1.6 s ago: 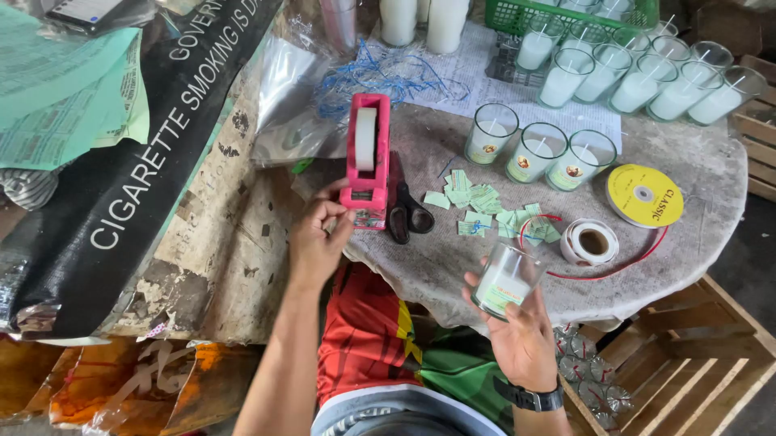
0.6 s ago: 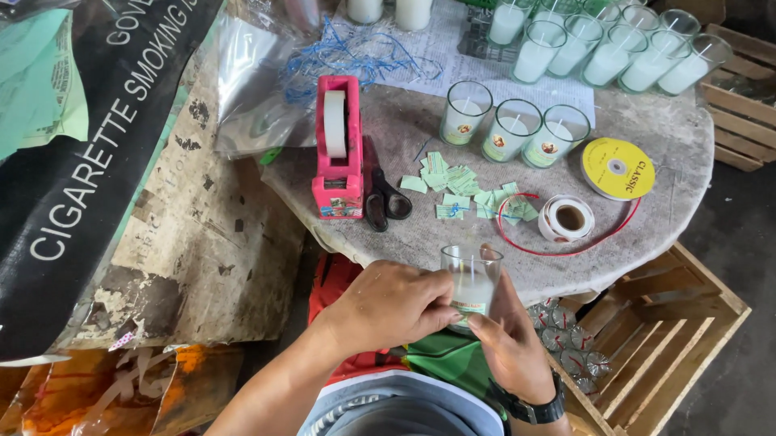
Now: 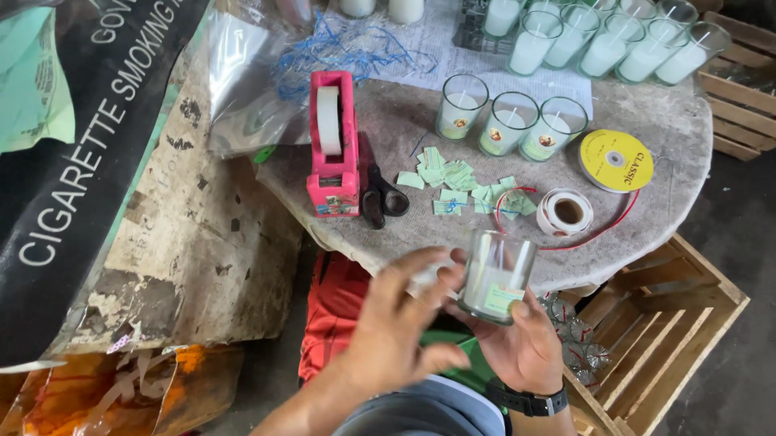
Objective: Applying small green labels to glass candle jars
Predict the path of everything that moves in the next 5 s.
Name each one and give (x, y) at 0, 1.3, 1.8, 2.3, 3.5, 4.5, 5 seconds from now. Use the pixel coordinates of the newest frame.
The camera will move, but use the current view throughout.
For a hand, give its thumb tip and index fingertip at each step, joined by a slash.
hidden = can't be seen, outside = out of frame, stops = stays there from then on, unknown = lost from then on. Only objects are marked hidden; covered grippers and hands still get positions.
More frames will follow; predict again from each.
glass jar with white candle: (496, 277) (498, 263) (499, 264) (467, 277) (476, 283) (472, 284) (467, 218)
left hand: (468, 366)/(457, 266) (318, 143)/(309, 131) (335, 195)/(336, 196) (315, 214)/(313, 215) (466, 292)/(479, 295) (472, 303)/(474, 238) (462, 248)/(489, 204)
right hand: (513, 306)/(493, 241) (497, 289)/(509, 232) (498, 293)/(506, 231) (477, 300)/(481, 260) (471, 303)/(472, 248) (493, 297)/(482, 251) (591, 236)/(594, 203)

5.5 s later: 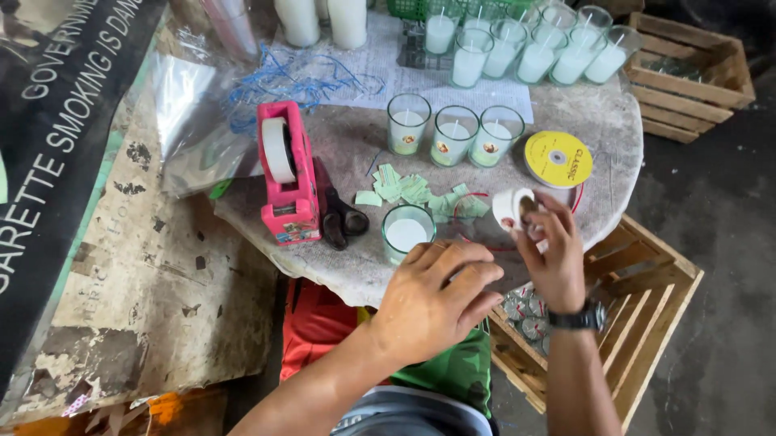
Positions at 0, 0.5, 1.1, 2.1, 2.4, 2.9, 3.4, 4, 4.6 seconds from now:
glass jar with white candle: (409, 234) (409, 234) (409, 234) (409, 234) (409, 234) (411, 237) (429, 258) stops
white roll of round stickers: (515, 210) (506, 261) (504, 245) (516, 213) stops
small round picture sticker: hidden hidden hidden (454, 312) (442, 298) (390, 258) (427, 263) (429, 264) (436, 269)
left hand: (501, 289)/(494, 272) (513, 283)/(502, 258) (462, 273)/(459, 264) (415, 303)/(407, 280) (428, 299)/(421, 300) (375, 259)/(374, 261) (414, 263)/(409, 265) (421, 261)/(412, 263) (421, 266)/(400, 265)
right hand: (517, 230)/(526, 224) (506, 291)/(508, 276) (503, 272)/(526, 258) (472, 317)/(450, 318) (451, 311)/(438, 304) (402, 263)/(422, 206) (453, 259)/(440, 222) (456, 266)/(447, 227) (435, 275)/(448, 228)

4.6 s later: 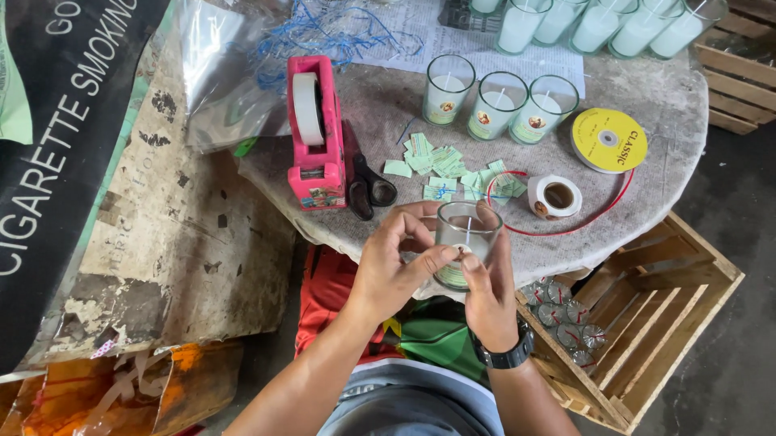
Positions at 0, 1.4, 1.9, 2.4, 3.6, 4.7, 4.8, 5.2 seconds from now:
glass jar with white candle: (464, 246) (400, 73) (390, 78) stops
glass jar with white candle: (521, 24) (521, 24) (521, 24) (521, 16) (456, 213) (461, 209) (461, 209) (469, 222)
small round picture sticker: (463, 252) hidden (389, 95) stops
small green paper label: hidden hidden hidden hidden hidden (443, 197) (434, 215) (441, 251)
left hand: (452, 249)/(428, 245) (414, 86)/(400, 19) (416, 24)/outside (408, 166)/(404, 166) (416, 145)/(411, 138) (429, 204)/(423, 204) (419, 218)/(415, 223) (429, 252)/(421, 263)
right hand: (466, 259)/(481, 209) (566, 250)/(578, 210) (590, 62)/(600, 23) (525, 31)/(536, 24) (470, 239)/(475, 223) (516, 222)/(523, 223) (496, 229)/(513, 197) (478, 233)/(483, 189)

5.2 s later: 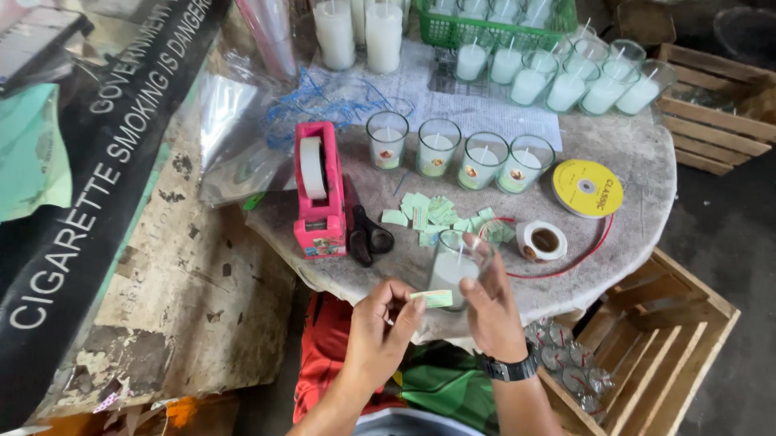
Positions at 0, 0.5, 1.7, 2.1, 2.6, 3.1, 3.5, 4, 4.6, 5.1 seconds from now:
glass jar with white candle: (456, 270) (453, 278) (449, 269) (451, 270) (450, 275) (442, 291) (444, 309) (465, 313) (458, 300) (462, 306)
small green paper label: (432, 298) (451, 293) (451, 287) (450, 286) (451, 291) (443, 310) (449, 331) (475, 334) (456, 316) (462, 320)
left hand: (420, 299)/(413, 310) (441, 294)/(422, 303) (304, 200)/(300, 216) (283, 226)/(290, 230) (311, 244)/(311, 249) (383, 327)/(376, 332) (433, 328)/(409, 326) (408, 349)/(404, 282) (487, 427)/(454, 317) (298, 217)/(306, 223)
right hand: (465, 279)/(469, 237) (486, 282)/(462, 247) (454, 291)/(468, 236) (455, 291)/(460, 246) (456, 294)/(459, 248) (449, 316)/(460, 257) (445, 339)/(460, 260) (487, 343)/(467, 268) (461, 326)/(488, 258) (471, 330)/(483, 266)

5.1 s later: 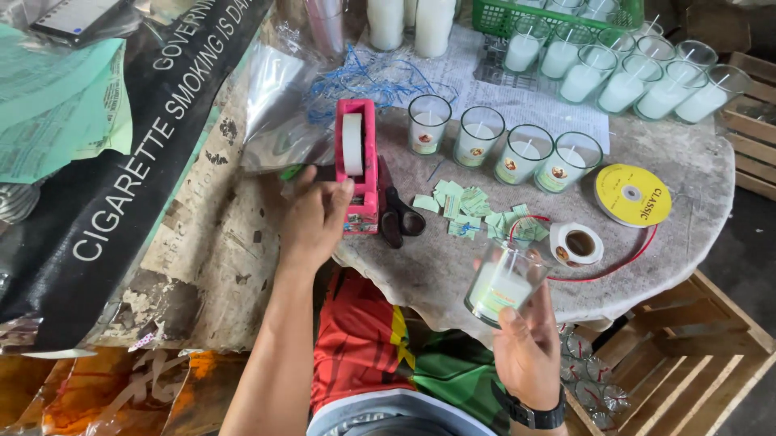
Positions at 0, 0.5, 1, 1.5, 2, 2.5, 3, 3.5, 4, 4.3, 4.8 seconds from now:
glass jar with white candle: (503, 285) (499, 283) (498, 281) (493, 285) (481, 307) (482, 315) (481, 319) (480, 311) (478, 261) (482, 240) (482, 240)
white roll of round stickers: (576, 245) (576, 245) (576, 245) (576, 245) (576, 245) (576, 245) (576, 245) (576, 245) (576, 245) (579, 241) (554, 267)
small green paper label: (497, 303) (493, 301) (494, 298) (498, 299) (490, 313) (481, 328) (490, 328) (483, 338) hidden hidden hidden
left hand: (345, 184)/(349, 194) (332, 191)/(333, 203) (357, 213)/(356, 219) (341, 224)/(337, 224) (484, 311)/(496, 325) (477, 309)/(493, 309) (488, 314)/(492, 308) (483, 325)/(493, 267) (482, 294)/(508, 252) (523, 284)/(527, 237) (560, 281)/(557, 261)
right hand: (507, 313)/(523, 253) (499, 308)/(515, 255) (500, 308)/(522, 252) (508, 305)/(503, 272) (500, 310)/(484, 272) (498, 315)/(477, 274) (477, 326)/(483, 277) (497, 317)/(484, 281) (587, 266)/(593, 240) (581, 259)/(585, 250) (559, 306)/(559, 295)

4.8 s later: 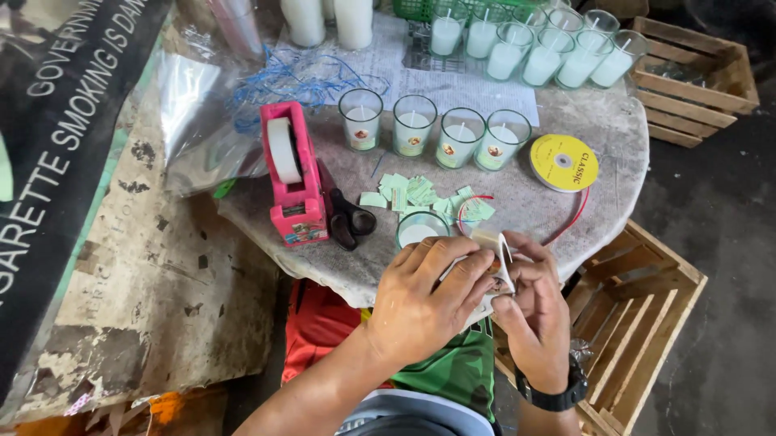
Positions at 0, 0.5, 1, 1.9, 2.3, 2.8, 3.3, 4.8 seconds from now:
glass jar with white candle: (422, 235) (422, 235) (422, 235) (422, 235) (418, 244) (434, 281) (435, 282) (510, 71)
white roll of round stickers: (491, 257) (494, 260) (505, 225) stops
small green paper label: hidden hidden hidden hidden hidden (439, 301) (435, 308) (501, 90)
small round picture sticker: (500, 286) (470, 295) (434, 307) (447, 285) (383, 266) (434, 280) (437, 283) hidden
left hand: (494, 273)/(488, 255) (484, 286)/(480, 278) (431, 316)/(428, 271) (436, 289)/(429, 289) (372, 267)/(370, 275) (428, 279)/(420, 288) (432, 281)/(418, 292) (409, 287)/(403, 283)
right hand: (499, 296)/(500, 283) (490, 296)/(500, 282) (498, 241)/(526, 210) (461, 305)/(447, 290) (406, 270)/(430, 207) (440, 288)/(459, 246) (457, 280)/(441, 237) (496, 80)/(518, 31)

